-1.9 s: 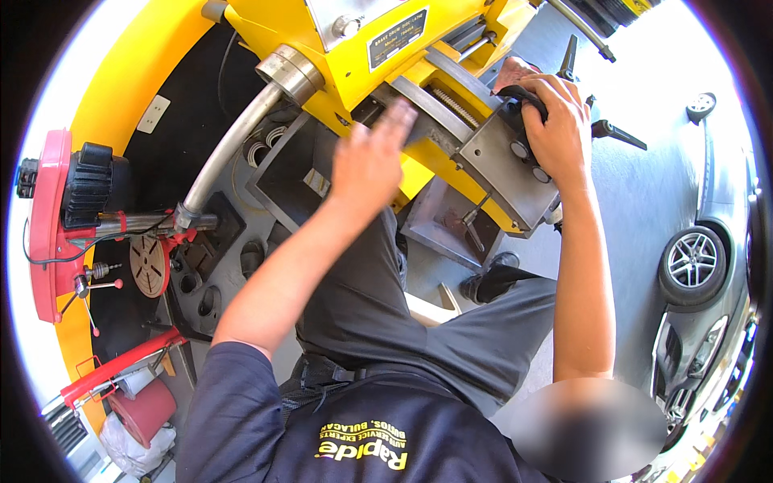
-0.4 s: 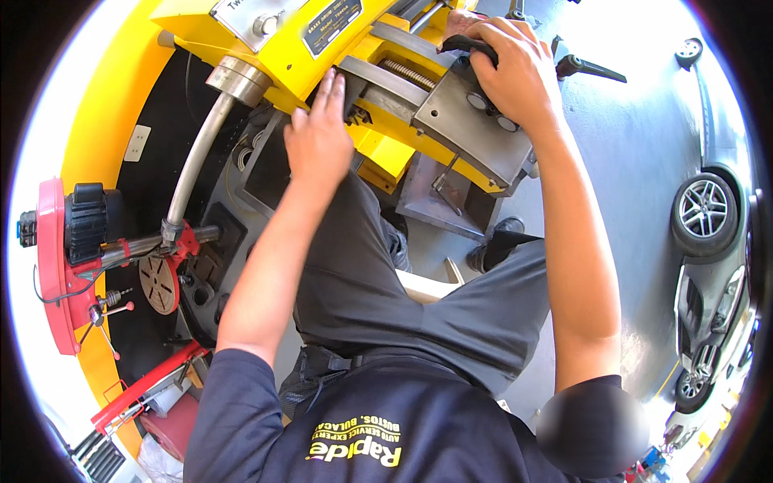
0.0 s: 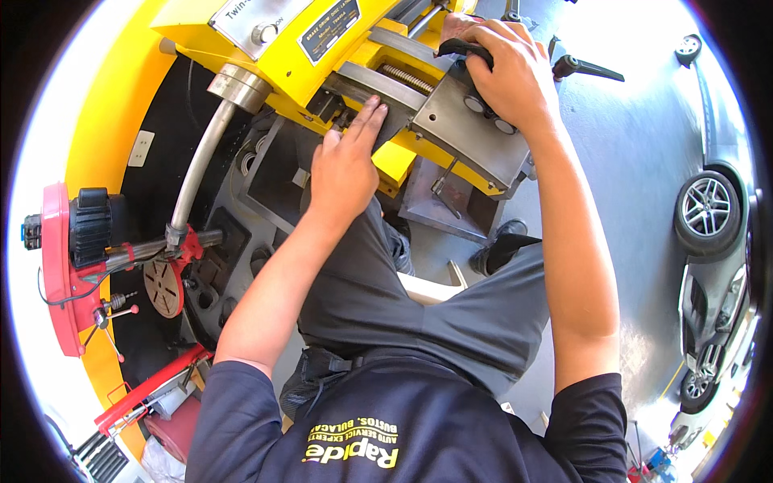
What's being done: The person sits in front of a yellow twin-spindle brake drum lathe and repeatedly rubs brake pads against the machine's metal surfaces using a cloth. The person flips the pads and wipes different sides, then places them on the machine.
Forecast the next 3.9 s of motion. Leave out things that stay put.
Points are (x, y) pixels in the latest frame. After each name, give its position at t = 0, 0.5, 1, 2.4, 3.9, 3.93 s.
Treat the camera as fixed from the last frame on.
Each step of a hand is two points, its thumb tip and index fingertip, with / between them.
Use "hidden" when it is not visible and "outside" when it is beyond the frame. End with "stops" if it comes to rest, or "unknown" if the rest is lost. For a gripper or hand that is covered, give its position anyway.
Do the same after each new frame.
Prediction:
dark gray sandpaper piece: (389, 121) (359, 112) (340, 98) (392, 121) (381, 124) (381, 123)
dirty black and pink rag: (461, 42) (459, 41) (456, 39) (461, 39) (438, 81) (435, 78)
left hand: (358, 153)/(378, 111) (338, 142)/(353, 95) (322, 125)/(332, 83) (378, 151)/(389, 105) (386, 163)/(405, 121) (380, 158)/(398, 117)
right hand: (476, 53)/(468, 31) (473, 52)/(465, 29) (468, 51)/(458, 30) (476, 52)/(468, 31) (440, 70)/(448, 61) (440, 68)/(447, 59)

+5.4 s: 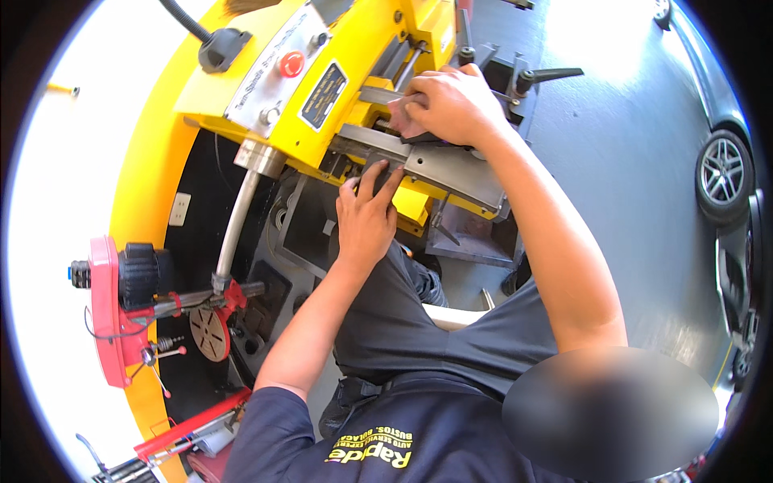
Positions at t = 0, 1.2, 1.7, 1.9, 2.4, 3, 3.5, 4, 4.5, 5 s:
dark gray sandpaper piece: (379, 176) (381, 167) (359, 158) (382, 174) (369, 173) (384, 174) (339, 158) (385, 165) (383, 167) (355, 154)
dirty black and pink rag: (409, 118) (424, 111) (419, 113) (415, 115) (408, 116) (405, 116) (401, 112) (413, 110) stops
left hand: (386, 203)/(400, 166) (388, 196)/(401, 158) (370, 193)/(386, 154) (377, 200)/(394, 161) (368, 201)/(376, 157) (376, 200)/(389, 158) (354, 190)/(362, 147) (379, 197)/(396, 156) (382, 199)/(395, 156) (364, 187)/(377, 151)

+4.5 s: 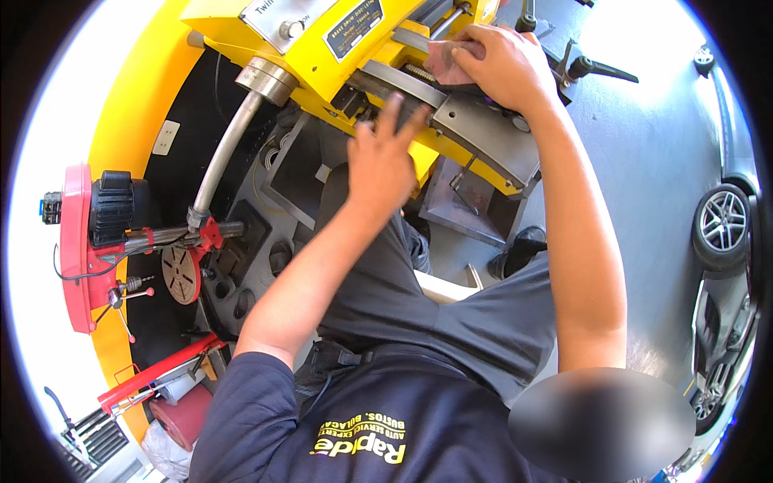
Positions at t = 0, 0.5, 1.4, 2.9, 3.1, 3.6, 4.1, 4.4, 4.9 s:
dark gray sandpaper piece: (405, 115) (376, 95) (359, 91) (359, 94) (383, 108) (387, 114) (361, 93) (365, 94) (379, 108)
left hand: (395, 149)/(421, 105) (377, 131)/(402, 96) (367, 129)/(385, 85) (364, 128)/(375, 86) (378, 138)/(394, 94) (378, 144)/(401, 100) (363, 131)/(382, 89) (365, 130)/(383, 88) (378, 142)/(399, 99)

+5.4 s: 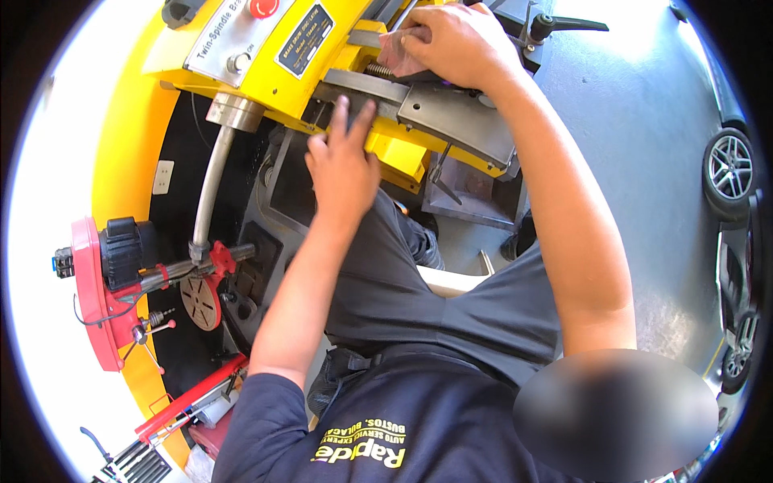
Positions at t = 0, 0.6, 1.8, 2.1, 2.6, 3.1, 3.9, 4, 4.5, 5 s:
dark gray sandpaper piece: (354, 118) (347, 115) (366, 115) (362, 112) (335, 112) (339, 115) (329, 121) (323, 110) (332, 118) (333, 117)
left hand: (355, 148)/(363, 102) (345, 141)/(353, 99) (362, 146)/(374, 103) (358, 147)/(370, 104) (341, 143)/(348, 99) (340, 140)/(348, 96) (327, 143)/(337, 97) (322, 138)/(334, 92) (331, 142)/(340, 95) (334, 135)/(341, 91)
right hand: (412, 38)/(424, 35) (412, 37)/(425, 34) (413, 37)/(424, 32) (411, 37)/(423, 34) (404, 39)/(408, 28) (406, 36)/(409, 25) (408, 36)/(410, 26) stops

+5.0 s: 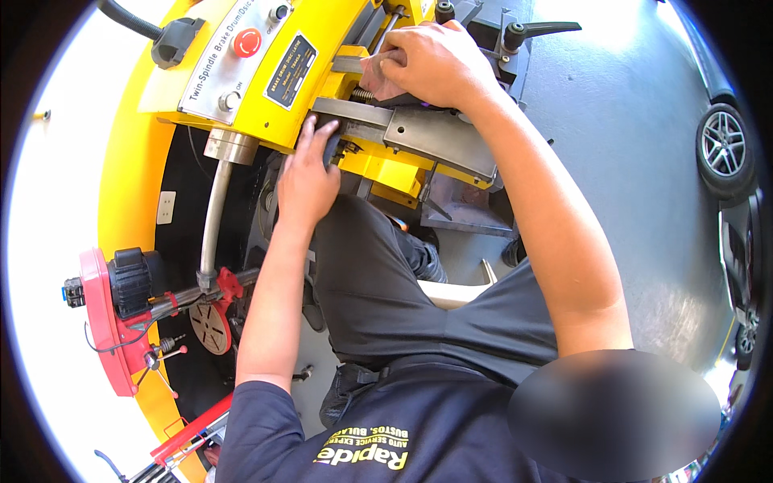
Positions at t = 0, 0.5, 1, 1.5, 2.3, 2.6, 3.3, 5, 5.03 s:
dark gray sandpaper piece: (327, 142) (340, 142) (327, 138) (315, 173) (404, 206) (412, 217) (394, 243) (454, 227) (454, 230)
dirty black and pink rag: (383, 76) (387, 76) (391, 73) (436, 43) (438, 206) (445, 215) (452, 228) (336, 161) (340, 158)
left hand: (329, 160)/(333, 116) (340, 169)/(341, 123) (339, 166)/(344, 122) (313, 186)/(316, 146) (382, 216)/(395, 190) (388, 224)/(403, 204) (373, 250)/(379, 225) (324, 157)/(314, 149) (330, 151)/(320, 144)
right hand: (393, 59)/(398, 49) (392, 63)/(398, 52) (396, 64)/(405, 56) (439, 16)/(427, 19) (439, 154)/(405, 153) (469, 161)/(423, 164) (457, 193)/(423, 191) (463, 216)/(452, 204) (461, 220)/(450, 209)

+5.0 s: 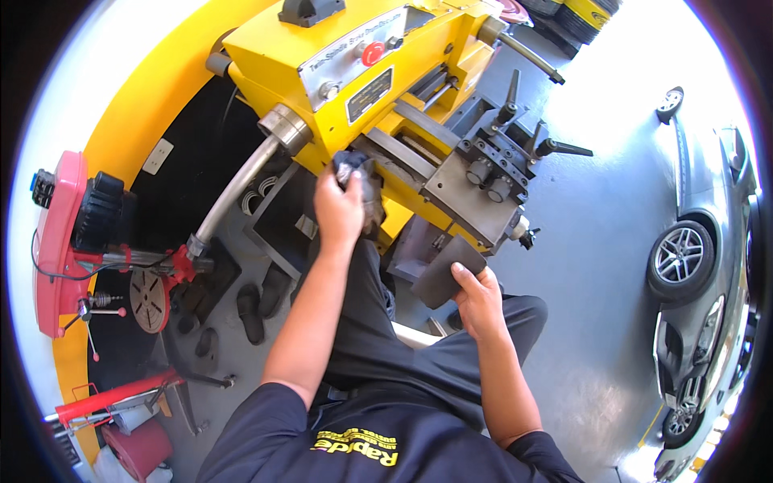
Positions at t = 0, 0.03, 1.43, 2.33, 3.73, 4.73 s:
dark gray sandpaper piece: (448, 272) (447, 274) (454, 294) (448, 300) (455, 304) (455, 295)
dirty black and pink rag: (361, 185) (364, 183) (420, 229) (392, 217) (370, 201) (394, 192)
left hand: (353, 177)/(345, 165) (359, 174)/(351, 164) (406, 215)/(410, 203) (376, 201)/(381, 194) (361, 181)/(363, 177) (387, 172)/(392, 181)
right hand: (459, 264)/(450, 253) (456, 267)/(447, 256) (461, 287)/(453, 276) (456, 293)/(448, 282) (462, 299)/(454, 288) (460, 288)/(452, 277)

